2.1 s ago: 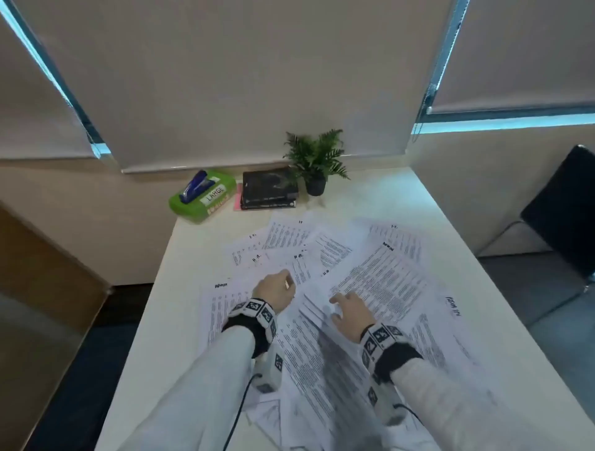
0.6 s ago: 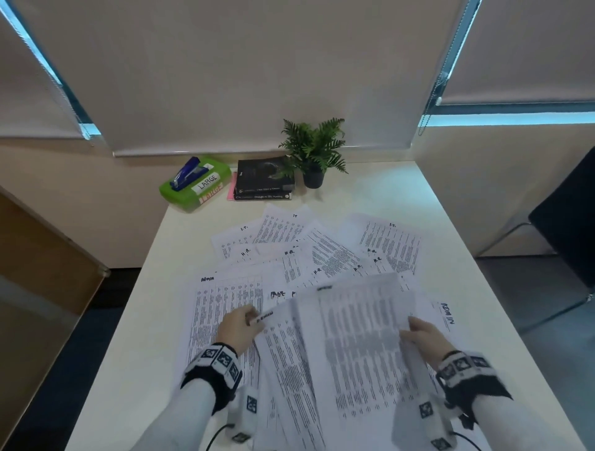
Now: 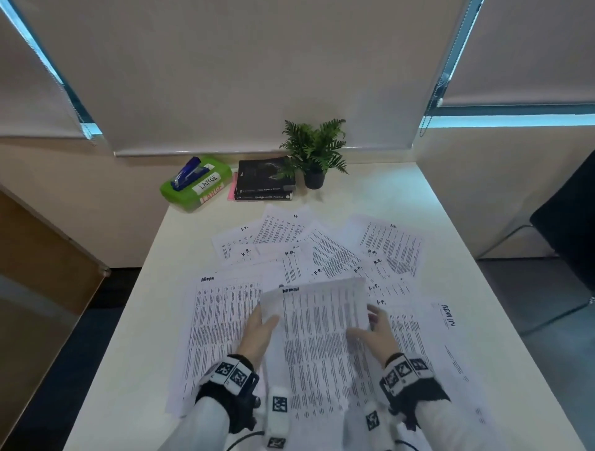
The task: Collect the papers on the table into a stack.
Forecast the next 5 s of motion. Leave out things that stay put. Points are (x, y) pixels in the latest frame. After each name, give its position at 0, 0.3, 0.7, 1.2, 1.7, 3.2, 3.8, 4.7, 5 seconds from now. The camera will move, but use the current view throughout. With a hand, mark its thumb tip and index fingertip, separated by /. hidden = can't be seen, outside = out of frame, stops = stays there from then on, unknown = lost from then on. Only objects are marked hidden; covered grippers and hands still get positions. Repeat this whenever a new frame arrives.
bunch of printed sheets headed ADMIN: (318, 352) (372, 353) (322, 352) (293, 351) (350, 354) (386, 333) (385, 320) (286, 311) (241, 328)
printed sheet marked IT: (402, 339) (402, 339) (402, 339) (382, 370) hidden hidden hidden hidden hidden
left hand: (278, 314)/(272, 301) (280, 310)/(274, 297) (266, 311)/(264, 310) (250, 341)/(246, 317) (301, 336)/(295, 308) (353, 360)/(343, 351) (361, 315)/(329, 298) (238, 287)/(222, 284) (199, 317)/(184, 316)
right hand: (348, 335)/(360, 313) (406, 331)/(403, 322) (362, 339)/(368, 329) (408, 345)/(446, 334) (410, 324)/(409, 319) (408, 293)/(403, 295) (411, 301)/(419, 296) (322, 297)/(330, 302) (277, 310)/(285, 309)

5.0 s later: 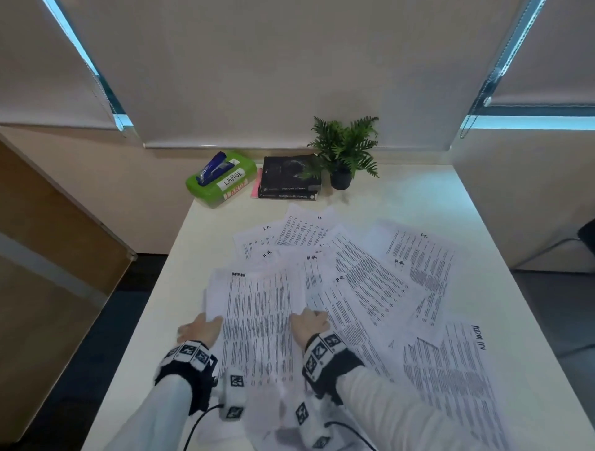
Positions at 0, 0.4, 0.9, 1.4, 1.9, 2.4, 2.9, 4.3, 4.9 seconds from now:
bunch of printed sheets headed ADMIN: (258, 333) (259, 332) (344, 353) (337, 343) (296, 327) (310, 334) (281, 307) (284, 314) (291, 323)
left hand: (218, 318)/(203, 316) (215, 327)/(211, 322) (278, 351)/(269, 352) (284, 335)/(266, 316) (254, 315)/(240, 305) (268, 315)/(261, 296) (233, 308)/(211, 290) (248, 285)/(240, 275) (251, 293)/(247, 277)
right hand: (296, 319)/(304, 317) (300, 324)/(314, 301) (381, 328)/(382, 306) (365, 327)/(378, 306) (331, 314)/(337, 302) (347, 327)/(351, 310) (322, 282)/(325, 266) (320, 308)/(329, 302) (328, 311)/(334, 289)

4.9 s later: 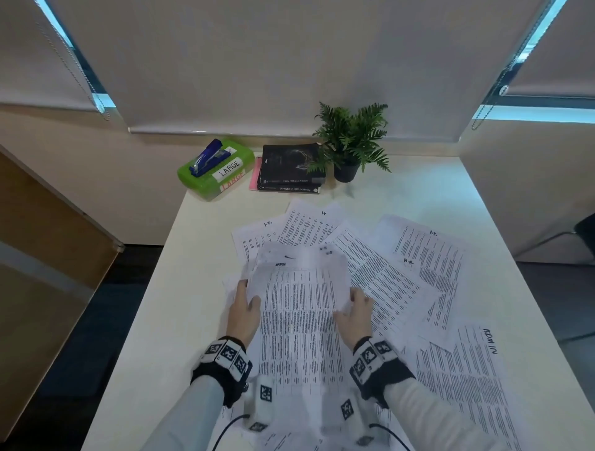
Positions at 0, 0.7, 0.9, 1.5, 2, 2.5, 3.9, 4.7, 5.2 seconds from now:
bunch of printed sheets headed ADMIN: (297, 327) (256, 337) (196, 367) (183, 377) stops
bunch of printed sheets marked H.R.: hidden hidden (289, 314) (283, 319) (326, 303) (410, 306) (424, 338) (421, 300) (396, 325)
printed sheet marked H.R.: (379, 277) (379, 277) (379, 277) (379, 277) (379, 277) (379, 277) (377, 262) (410, 232) (431, 259)
left hand: (256, 298)/(251, 279) (203, 316)/(203, 292) (144, 358)/(144, 333) (263, 336)/(255, 305) (287, 322)/(281, 303) (339, 352)/(290, 317) (292, 278)/(279, 261) (310, 265)/(307, 268) (325, 304)/(325, 292)
right hand: (338, 315)/(343, 292) (344, 294)/(344, 295) (339, 312)/(347, 297) (326, 327)/(354, 314) (376, 309)/(379, 298) (458, 321)/(464, 313) (439, 306)/(431, 298) (440, 264)/(440, 268) (439, 316)/(457, 301)

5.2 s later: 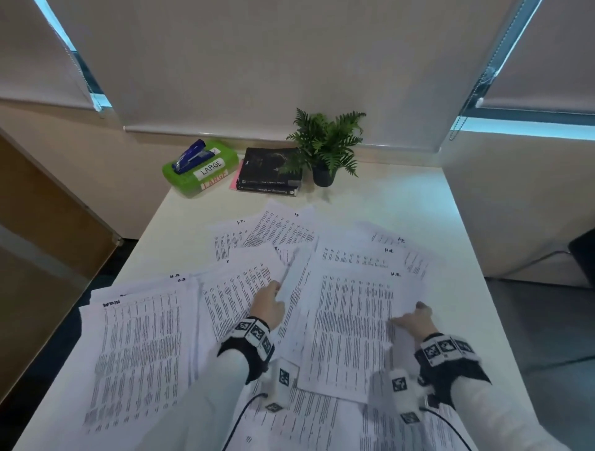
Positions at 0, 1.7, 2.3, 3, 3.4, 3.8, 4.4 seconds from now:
bunch of printed sheets marked H.R.: (351, 327) (366, 352) (286, 366) (260, 350) (260, 339) hidden hidden
printed sheet marked H.R.: (358, 256) (396, 306) hidden hidden hidden hidden hidden
printed sheet marked IT: (402, 253) (402, 253) (402, 253) (418, 277) (327, 331) (296, 340) (284, 336)
printed sheet marked IT: hidden hidden hidden (381, 296) (381, 296) (374, 279) (389, 218)
left hand: (281, 300)/(283, 290) (254, 319)/(243, 307) (258, 347)/(242, 314) (229, 333)/(212, 313) (233, 295)/(229, 296) (259, 325)/(243, 304) (247, 321)/(237, 307)
right hand: (394, 321)/(417, 308) (423, 336)/(420, 342) (350, 325)/(361, 316) (423, 312)/(424, 317) (346, 370)/(345, 354) (371, 296)/(378, 314) (418, 245)/(418, 234)

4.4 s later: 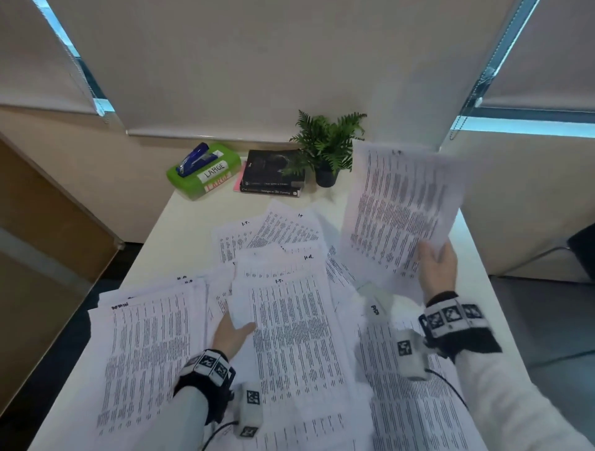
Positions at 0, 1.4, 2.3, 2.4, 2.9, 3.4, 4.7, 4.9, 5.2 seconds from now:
printed sheet marked IT: (400, 216) (293, 390) hidden hidden hidden hidden hidden hidden hidden
printed sheet with ADMIN written sideways: (409, 386) (439, 323) (293, 351) (292, 349) (292, 351) hidden hidden hidden hidden
printed sheet headed ADMIN: hidden (388, 397) (375, 360) (378, 361) (400, 351) (304, 343) (294, 348) (277, 341) hidden
printed sheets headed ADMIN: hidden outside outside outside outside outside (450, 281) (374, 297) (299, 340)
left hand: (255, 321)/(245, 308) (249, 346)/(226, 318) (250, 349)/(232, 322) (249, 349)/(230, 322) (246, 346)/(229, 318) (235, 327)/(226, 320) (259, 338)/(239, 310) (256, 332)/(243, 309) (266, 320)/(238, 312)
right hand: (424, 243)/(423, 232) (461, 281)/(457, 268) (404, 393)/(421, 375) (398, 385)/(407, 376) (441, 318)/(434, 311) (333, 284)/(334, 283) (503, 240)/(500, 232) (414, 242)/(411, 230) (344, 315)/(350, 302)

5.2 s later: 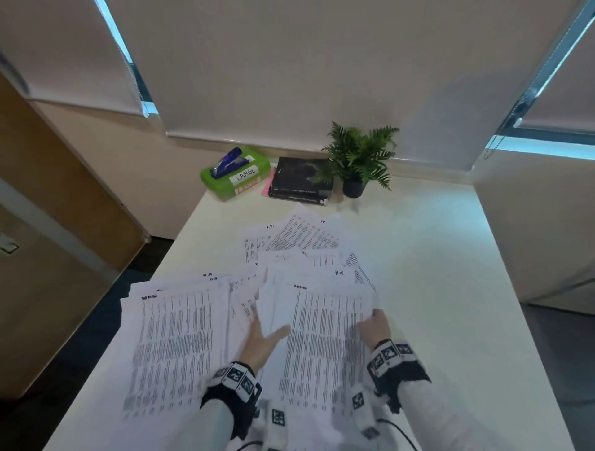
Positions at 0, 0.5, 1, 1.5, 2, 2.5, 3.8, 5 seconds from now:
printed sheets headed ADMIN: (321, 346) (349, 310) (332, 320) (170, 338) (163, 327) stops
printed sheets marked H.R.: hidden hidden hidden (297, 319) (293, 321) (294, 318) (283, 303) (400, 370)
left hand: (288, 323)/(259, 313) (319, 304)/(289, 270) (302, 323)/(282, 292) (135, 351)/(120, 354) (260, 291)/(255, 269) (262, 271)/(262, 269) (256, 280)/(245, 269) (273, 306)/(258, 287)
right hand: (364, 327)/(371, 314) (370, 313)/(370, 306) (361, 322)/(363, 294) (210, 338)/(215, 315) (338, 320)/(355, 306) (366, 328)/(378, 324) (329, 368)/(338, 373) (423, 395)/(422, 393)

